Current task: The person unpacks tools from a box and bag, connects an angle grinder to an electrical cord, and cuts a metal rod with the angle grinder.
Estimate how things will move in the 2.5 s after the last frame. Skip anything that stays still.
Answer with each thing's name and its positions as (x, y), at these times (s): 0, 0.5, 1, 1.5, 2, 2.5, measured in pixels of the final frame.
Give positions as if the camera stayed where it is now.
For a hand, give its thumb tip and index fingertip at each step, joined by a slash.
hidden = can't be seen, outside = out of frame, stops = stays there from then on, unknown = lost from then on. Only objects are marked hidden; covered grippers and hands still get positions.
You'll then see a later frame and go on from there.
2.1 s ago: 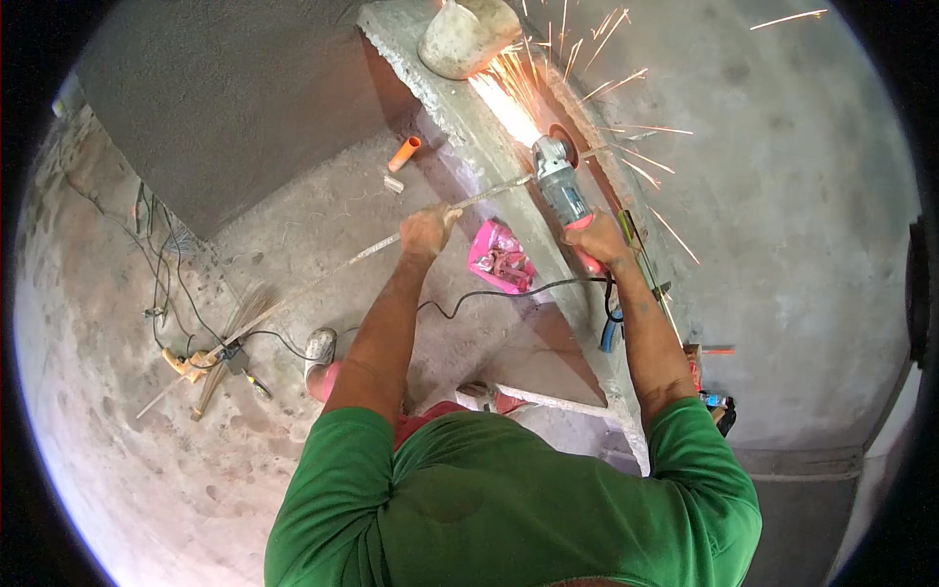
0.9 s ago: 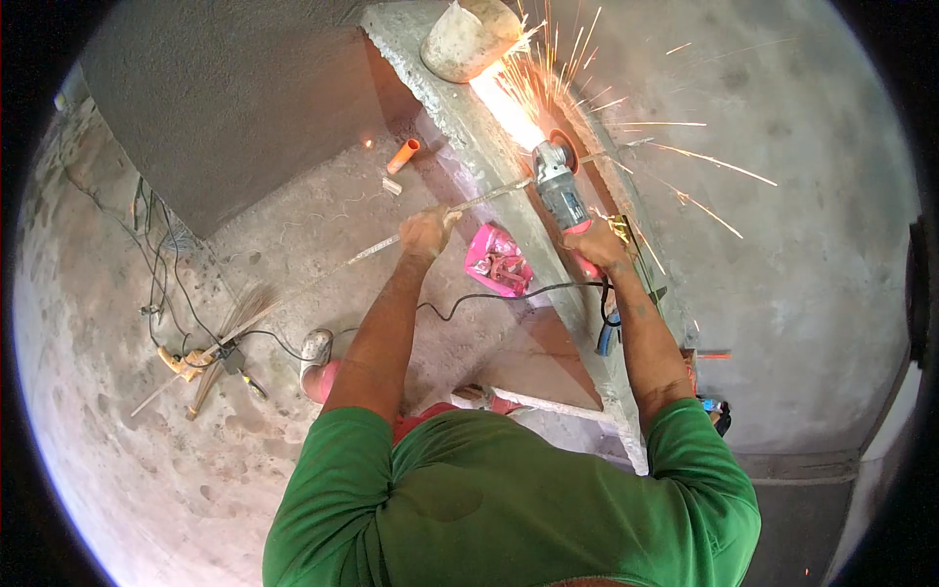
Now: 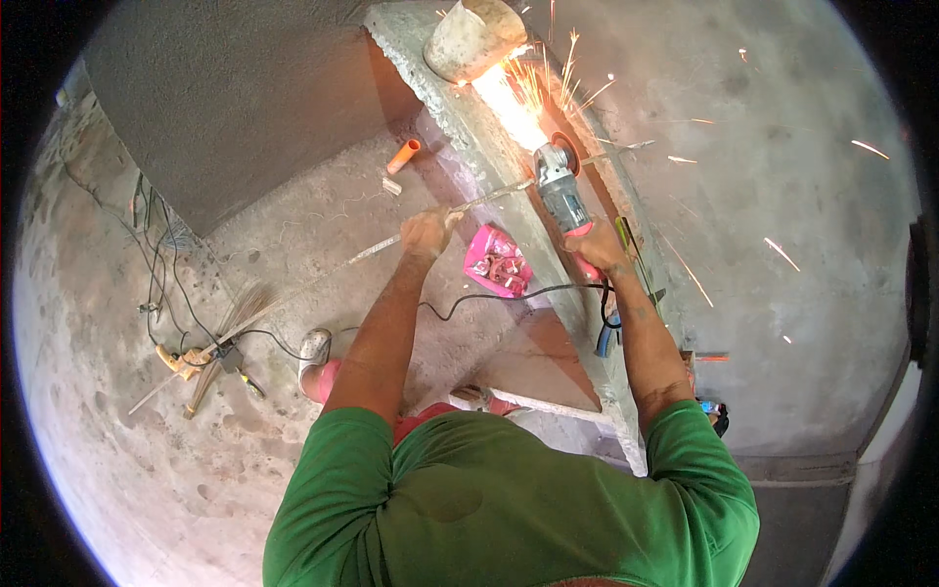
angle grinder with red handle: (562, 201) (563, 203) (632, 218) (639, 286) (647, 325) (654, 341)
long metal rod: (379, 247) (379, 246) (378, 247) (442, 214) stops
left hand: (461, 216)/(445, 212) (461, 216)/(447, 212) (454, 220)/(436, 212) (626, 265)/(623, 276) (648, 324)/(637, 319) (661, 335)/(654, 332)
right hand: (568, 244)/(579, 231) (569, 244)/(579, 231) (613, 251)/(615, 248) (610, 323)/(617, 306) (618, 358)/(624, 338) (630, 366)/(636, 345)

